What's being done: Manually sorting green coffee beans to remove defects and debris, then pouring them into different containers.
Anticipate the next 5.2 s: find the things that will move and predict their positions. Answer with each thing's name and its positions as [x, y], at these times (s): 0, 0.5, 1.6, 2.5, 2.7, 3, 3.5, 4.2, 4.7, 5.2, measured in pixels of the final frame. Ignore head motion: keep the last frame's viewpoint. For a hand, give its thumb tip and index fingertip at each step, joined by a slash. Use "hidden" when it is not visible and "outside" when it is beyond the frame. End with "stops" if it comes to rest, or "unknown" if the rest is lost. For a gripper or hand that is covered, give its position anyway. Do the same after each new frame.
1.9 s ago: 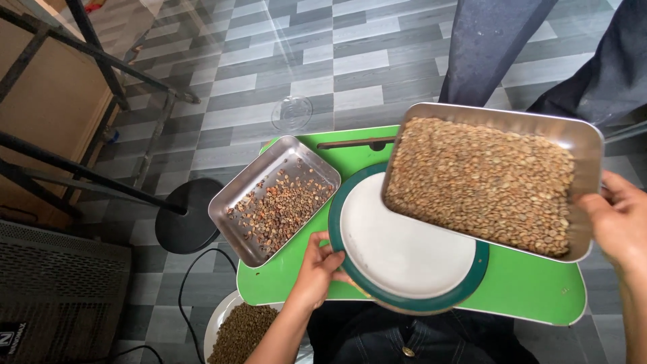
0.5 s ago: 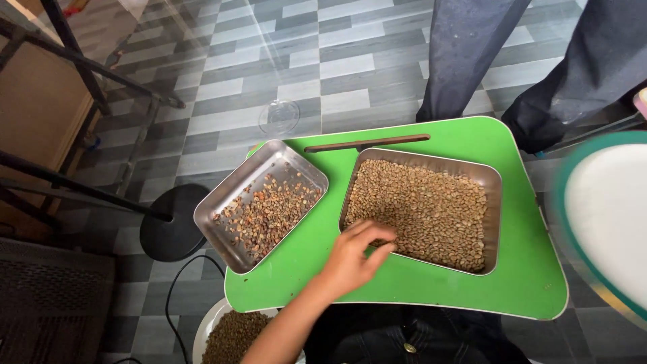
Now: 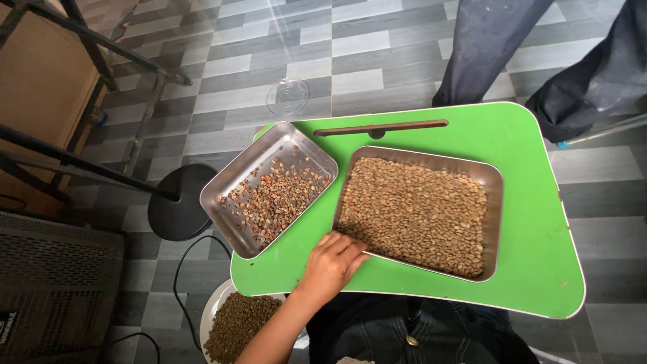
left hand: [368, 255]/[364, 249] [332, 249]/[331, 242] [335, 267]/[323, 241] [333, 242]/[332, 236] [333, 242]/[331, 235] [331, 240]/[332, 234] [356, 245]/[359, 242] [343, 228]/[349, 223] [318, 221]/[322, 215] [310, 231]/[314, 221]

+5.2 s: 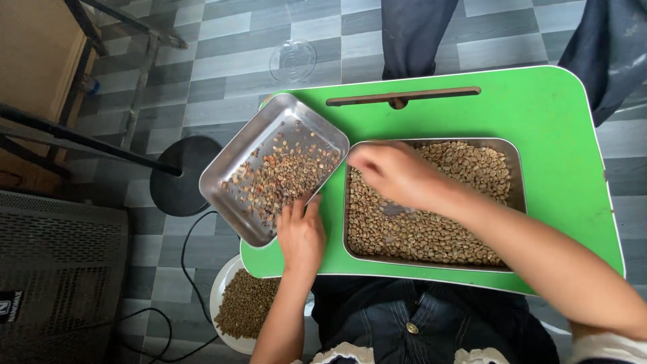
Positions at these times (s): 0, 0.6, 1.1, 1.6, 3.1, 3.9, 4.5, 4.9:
steel tray with scattered defective beans: [274, 170] [278, 187] stops
left hand: [316, 211]/[321, 200] [340, 200]/[348, 198] [355, 215]/[362, 212] [371, 199]/[381, 186] [275, 196]/[270, 197] [395, 177]/[405, 183] [404, 182]/[410, 186] [377, 197]/[377, 195]
right hand: [365, 171]/[350, 167] [384, 232]/[370, 229] [451, 213]/[436, 202] [484, 221]/[479, 212] [469, 221]/[463, 217] [475, 226]/[468, 220] stops

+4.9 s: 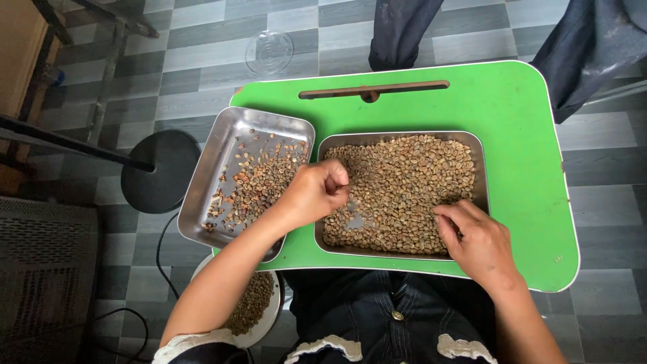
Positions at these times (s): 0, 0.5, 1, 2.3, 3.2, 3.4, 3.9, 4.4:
left hand: [346, 192]/[345, 190] [254, 201]/[246, 188] [362, 215]/[372, 209] [363, 205]/[361, 207] [375, 210]/[378, 214] [365, 199]/[371, 200] [382, 216]/[387, 218] [389, 213]/[385, 216]
right hand: [441, 218]/[434, 214] [446, 226]/[439, 215] [414, 203]/[371, 182] [402, 221]/[400, 223] [407, 213]/[402, 215] [402, 212]/[401, 213] [413, 207]/[405, 207] [417, 225]/[409, 222]

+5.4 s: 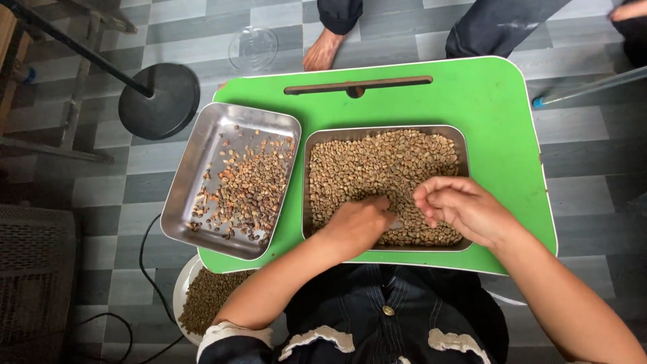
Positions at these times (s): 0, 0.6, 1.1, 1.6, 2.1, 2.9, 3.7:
left hand: [379, 220]/[383, 221] [349, 193]/[352, 184] [387, 216]/[393, 210] [389, 223]/[393, 213] [389, 216]/[396, 223] [374, 214]/[383, 219] [353, 187]/[367, 174]
right hand: [434, 199]/[420, 197] [425, 198]/[422, 185] [413, 213]/[411, 215] [420, 215]/[418, 213] [420, 215]/[416, 213] [423, 224]/[414, 225] [406, 213]/[402, 211]

